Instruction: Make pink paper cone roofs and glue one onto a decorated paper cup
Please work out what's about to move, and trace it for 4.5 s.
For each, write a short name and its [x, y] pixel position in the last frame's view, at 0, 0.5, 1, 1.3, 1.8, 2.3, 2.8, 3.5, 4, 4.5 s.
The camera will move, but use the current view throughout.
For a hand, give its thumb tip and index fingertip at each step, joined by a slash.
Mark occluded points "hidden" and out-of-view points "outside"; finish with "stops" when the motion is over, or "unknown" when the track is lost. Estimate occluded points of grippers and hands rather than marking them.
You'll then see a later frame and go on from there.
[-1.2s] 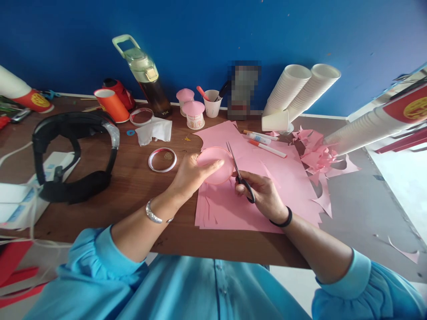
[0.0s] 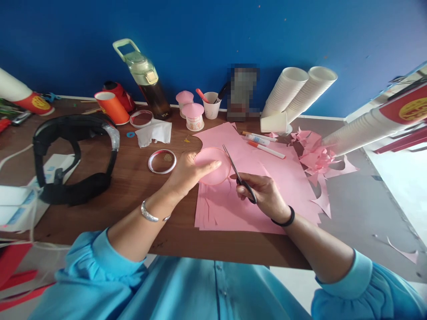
black-handled scissors: [238, 177] [238, 178] [238, 177] [238, 178] [243, 173] [252, 169] [250, 169] [238, 179] stops
pink paper circle: [213, 166] [211, 166] [210, 165] [209, 164] [208, 162] [225, 179] [216, 167] stops
left hand: [222, 162]/[216, 165] [221, 163]/[218, 161] [220, 162]/[215, 159] [220, 161]/[216, 157] [219, 160]/[214, 158] [236, 179]/[233, 176] [224, 162]/[219, 164] [222, 160]/[217, 162] [224, 161]/[220, 160] [224, 161]/[221, 160]
right hand: [235, 187]/[230, 180] [234, 188]/[230, 182] [234, 189]/[230, 182] [234, 189]/[230, 182] [238, 183]/[235, 176] [237, 181]/[243, 170] [240, 180]/[240, 171] [234, 189]/[230, 181] stops

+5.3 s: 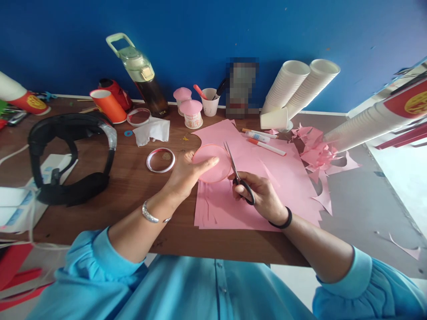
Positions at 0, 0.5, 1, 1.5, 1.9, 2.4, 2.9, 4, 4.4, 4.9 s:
left hand: [221, 158]/[217, 159] [220, 157]/[216, 157] [219, 158]/[215, 157] [219, 159]/[216, 159] [222, 165]/[220, 161] [222, 168]/[225, 161] [222, 169]/[223, 163] [220, 169]/[222, 164] stops

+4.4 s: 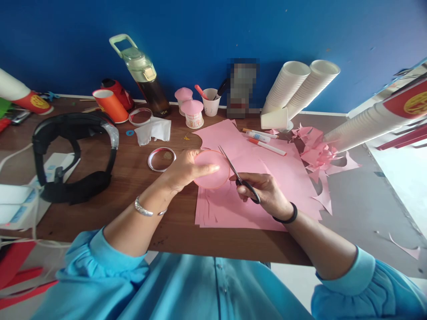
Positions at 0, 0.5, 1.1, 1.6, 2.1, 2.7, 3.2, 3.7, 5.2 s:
black-handled scissors: [238, 177] [238, 178] [242, 173] [251, 167] [242, 171] [239, 175] stops
pink paper circle: [211, 169] [209, 170] [209, 170] [223, 179] [217, 166] [215, 166] [216, 168] [214, 166] [213, 166]
left hand: [221, 167]/[221, 165] [219, 169]/[217, 165] [219, 168]/[217, 165] [235, 178]/[233, 173] [222, 159]/[215, 166] [221, 160]/[221, 160] [223, 162]/[220, 163] [222, 161]/[223, 161] [220, 160]/[220, 158]
right hand: [235, 189]/[229, 182] [235, 191]/[228, 182] [237, 182]/[233, 177] [237, 181]/[241, 172] [235, 182]/[237, 173] [233, 188]/[231, 178] stops

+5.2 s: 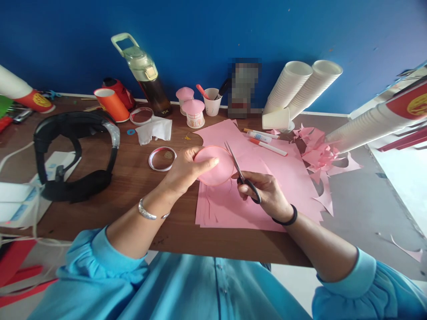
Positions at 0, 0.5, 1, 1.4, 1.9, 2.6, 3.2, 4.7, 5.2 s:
black-handled scissors: [241, 175] [241, 176] [241, 176] [241, 175] [241, 176] [249, 167] [260, 162] [262, 155] [277, 149]
pink paper circle: [214, 165] [213, 164] [212, 163] [210, 162] [210, 161] [211, 162] [203, 149] [240, 165] [242, 160]
left hand: [221, 160]/[221, 158] [220, 158]/[216, 158] [219, 157]/[215, 157] [218, 155]/[216, 154] [218, 155]/[215, 155] [219, 156]/[214, 157] [209, 144]/[207, 144] [245, 165]/[237, 164] [227, 156]/[234, 156]
right hand: [236, 187]/[232, 180] [237, 187]/[233, 181] [237, 187]/[232, 181] [236, 187]/[231, 182] [236, 187]/[232, 182] [245, 171]/[240, 170] [245, 170]/[250, 156] [250, 168]/[254, 156] [269, 154]/[265, 150]

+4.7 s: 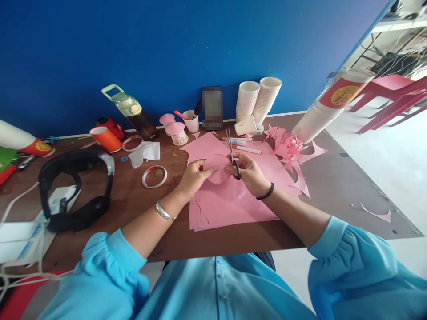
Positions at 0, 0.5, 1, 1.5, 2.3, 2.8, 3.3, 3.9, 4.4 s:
black-handled scissors: [233, 157] [243, 149] [237, 154] [232, 164] [228, 175] [225, 174] [225, 173] [229, 168] [248, 162]
pink paper circle: [218, 169] [218, 164] [218, 166] [208, 163] [207, 161] [206, 161] [205, 160] [198, 157] [202, 159]
left hand: [221, 168]/[217, 169] [206, 164]/[211, 162] [210, 163]/[213, 166] [206, 162]/[206, 163] [204, 163]/[204, 163] [203, 162]/[204, 162] [203, 162]/[204, 161] [200, 157]/[202, 156] [200, 157]/[198, 161]
right hand: [223, 169]/[228, 159] [236, 155]/[236, 153] [226, 166]/[234, 158] [227, 170]/[229, 162] [230, 182]/[225, 177] [227, 183]/[225, 178] [226, 184]/[226, 179] [232, 176]/[233, 171] [257, 166]/[252, 156]

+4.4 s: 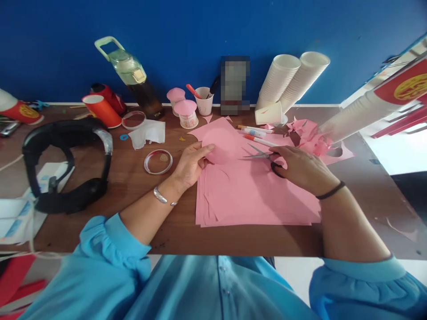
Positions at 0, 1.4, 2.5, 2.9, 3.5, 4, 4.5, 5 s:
black-handled scissors: [268, 157] [278, 164] stops
pink paper circle: [217, 148] [233, 173] [231, 166] [235, 164] [244, 160] [239, 167] [240, 166] [239, 159]
left hand: [216, 145]/[212, 150] [230, 164]/[223, 170] [228, 154]/[221, 161] [228, 151]/[222, 157] [231, 155]/[229, 161] [233, 159]/[228, 165] [236, 164]/[233, 167] [237, 163]/[233, 167]
right hand: [276, 162]/[271, 150] [238, 168]/[245, 176] [243, 166]/[242, 171] [247, 167]/[248, 169] [244, 169]/[243, 164] [253, 160]/[248, 166] [248, 165]/[249, 169] [240, 173]/[240, 172]

